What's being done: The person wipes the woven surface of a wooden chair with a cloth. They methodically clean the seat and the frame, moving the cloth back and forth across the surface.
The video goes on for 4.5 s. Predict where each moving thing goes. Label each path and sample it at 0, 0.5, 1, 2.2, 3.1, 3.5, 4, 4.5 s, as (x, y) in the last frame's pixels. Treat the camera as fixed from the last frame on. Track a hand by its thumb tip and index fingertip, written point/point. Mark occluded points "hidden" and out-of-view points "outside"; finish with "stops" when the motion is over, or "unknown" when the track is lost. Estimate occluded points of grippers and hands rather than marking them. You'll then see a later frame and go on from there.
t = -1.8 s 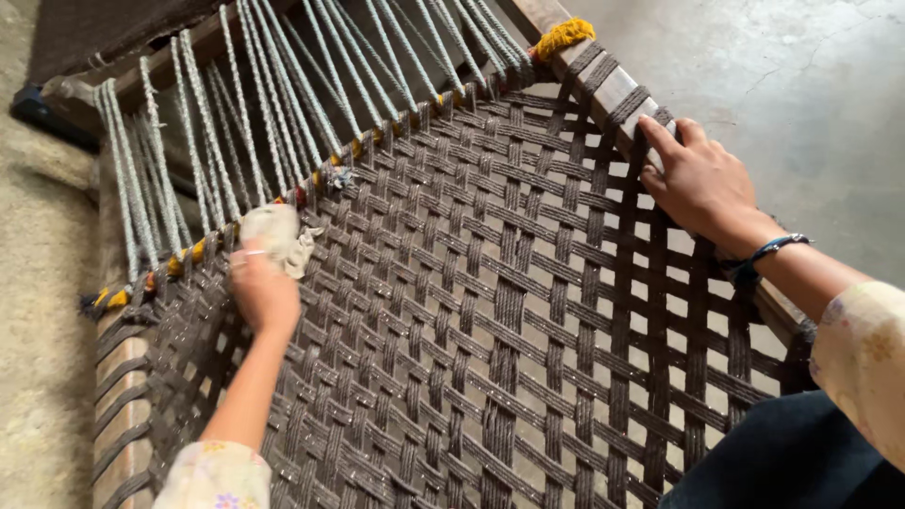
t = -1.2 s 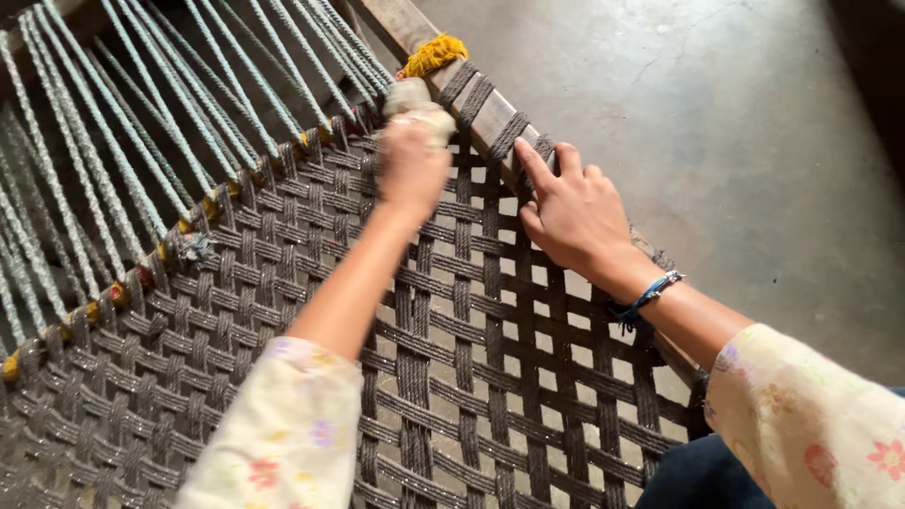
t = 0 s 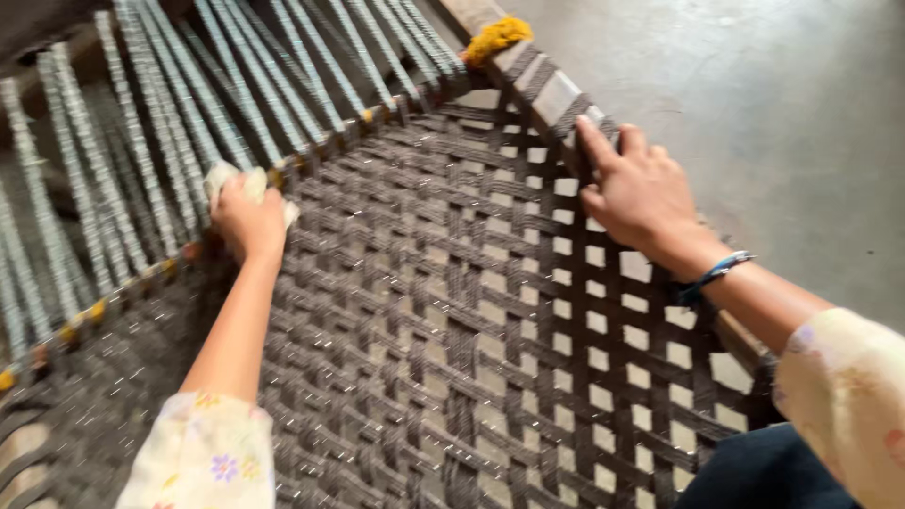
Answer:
beige cleaning cloth: (247, 189) (513, 139) (223, 284) (426, 261) (503, 177) (495, 264) (250, 305) (551, 226)
left hand: (275, 191)/(255, 181) (519, 180)/(524, 146) (229, 315)/(235, 292) (407, 313)/(435, 272) (528, 201)/(528, 167) (494, 329)/(517, 287) (269, 325)/(252, 308) (597, 267)/(603, 223)
right hand: (588, 189)/(586, 114) (594, 189)/(594, 109) (599, 208)/(592, 122) (598, 220)/(583, 130) (597, 205)/(584, 114) (602, 209)/(589, 120) (607, 211)/(593, 127) (591, 196)/(582, 117)

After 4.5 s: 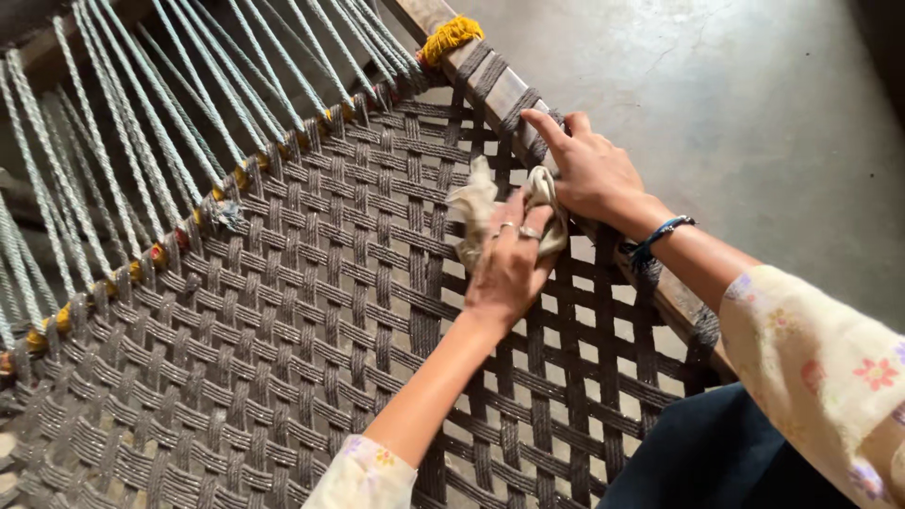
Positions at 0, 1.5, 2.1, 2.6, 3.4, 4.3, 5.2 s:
beige cleaning cloth: (502, 209) (484, 215) (207, 330) (502, 238) (245, 319) (415, 251) (383, 367)
left hand: (547, 246)/(548, 204) (542, 261)/(530, 218) (160, 377)/(129, 379) (547, 271)/(550, 246) (147, 407)/(136, 397) (263, 293)/(284, 252) (300, 296)/(341, 251)
right hand: (538, 181)/(525, 107) (553, 189)/(540, 120) (551, 186)/(535, 117) (549, 183)/(533, 114) (543, 193)/(530, 123) (442, 227)/(416, 201) (414, 347)/(359, 207)

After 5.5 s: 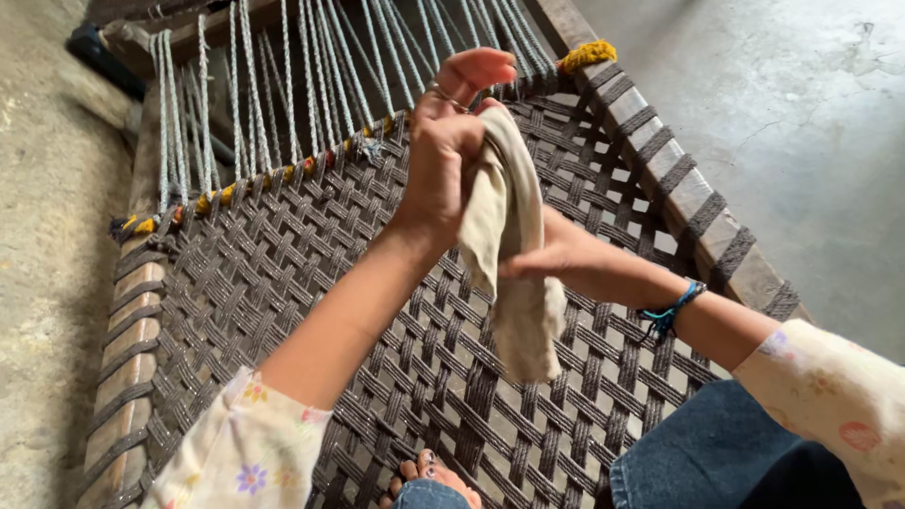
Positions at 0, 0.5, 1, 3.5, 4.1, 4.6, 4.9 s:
beige cleaning cloth: (512, 233) (521, 196) (527, 172) (395, 191) (390, 228) (450, 229) (483, 152)
left hand: (479, 153)/(500, 81) (337, 234)/(330, 211) (352, 261)/(339, 234) (358, 246)/(334, 225) (357, 190)/(350, 180) (417, 169)/(420, 130) (464, 155)/(469, 125)
right hand: (500, 269)/(478, 207) (537, 159)/(518, 121) (525, 240)/(516, 246) (402, 220)/(396, 252) (475, 156)/(466, 135) (546, 120)/(536, 119) (539, 205)/(528, 142)

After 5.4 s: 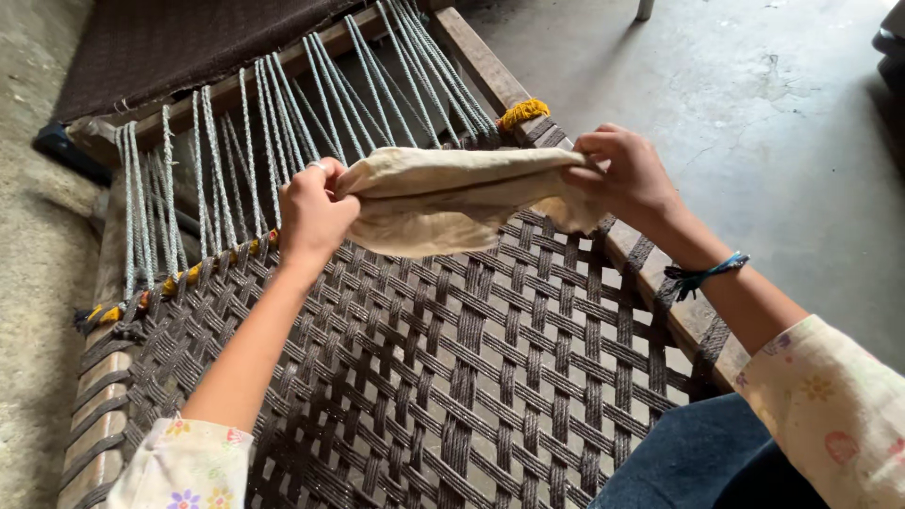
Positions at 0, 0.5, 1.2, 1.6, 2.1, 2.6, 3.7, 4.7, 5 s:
beige cleaning cloth: (460, 195) (540, 205) (469, 178) (426, 222) (442, 200) (482, 189) (514, 252) (517, 189) (718, 121)
left hand: (341, 198)/(347, 193) (558, 245)/(513, 195) (338, 107)/(357, 114) (367, 106)/(386, 119) (418, 92)/(435, 115) (501, 112)/(494, 72) (441, 214)/(454, 195) (383, 304)/(361, 279) (373, 298)/(361, 278)
right hand: (566, 176)/(568, 162) (545, 148)/(537, 120) (655, 84)/(637, 78) (550, 190)/(524, 176) (527, 226)/(499, 193) (497, 163)/(507, 83) (544, 219)/(526, 197) (548, 206)/(545, 200) (636, 147)/(627, 129)

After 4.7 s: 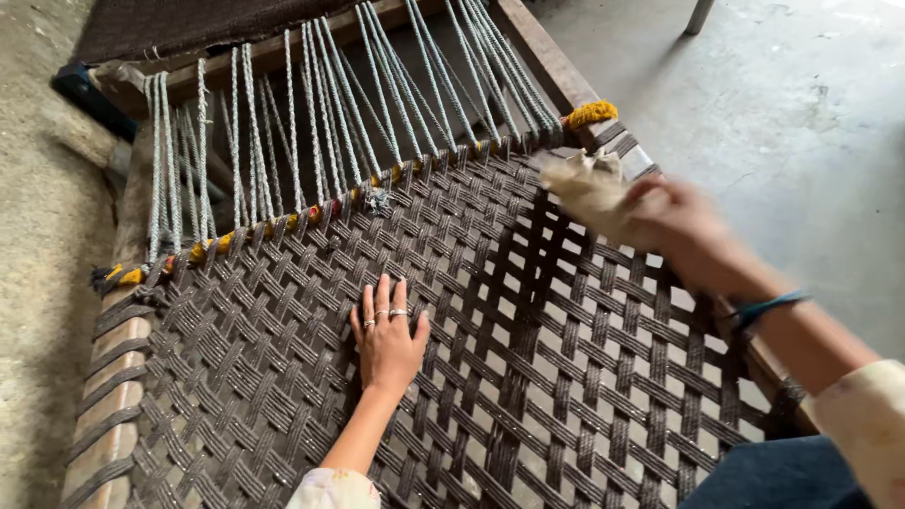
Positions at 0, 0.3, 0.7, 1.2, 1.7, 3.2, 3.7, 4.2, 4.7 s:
beige cleaning cloth: (591, 195) (846, 139) (526, 177) (635, 137) (499, 184) (362, 238) (366, 241) (428, 228) (437, 208)
left hand: (422, 311)/(398, 281) (412, 303)/(398, 280) (407, 309)/(394, 285) (384, 311)/(373, 286) (364, 310)/(345, 287) stops
right hand: (628, 218)/(621, 211) (734, 159)/(726, 139) (582, 239)/(555, 236) (735, 148)/(716, 156) (554, 256)/(539, 236) (451, 281)/(423, 273) (466, 315)/(444, 292) (464, 237)/(450, 214) (460, 208)/(434, 189)

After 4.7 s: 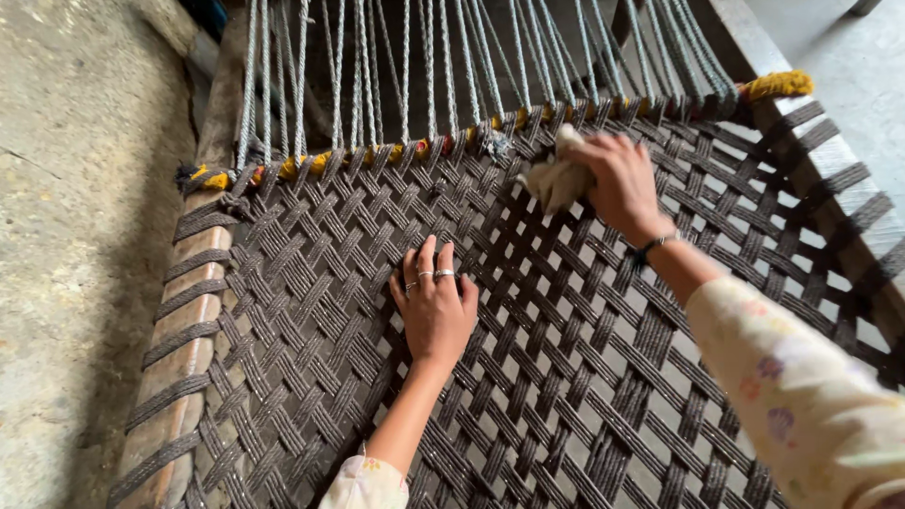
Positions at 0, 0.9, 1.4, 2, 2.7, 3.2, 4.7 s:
beige cleaning cloth: (560, 175) (550, 297) (543, 261) (547, 140) (567, 374) (688, 102) (706, 117)
right hand: (586, 181)/(563, 153) (564, 369)/(526, 332) (533, 258)/(515, 235) (561, 166)/(551, 138) (603, 387)/(573, 382) (668, 117)/(674, 98) (713, 138)/(690, 128)

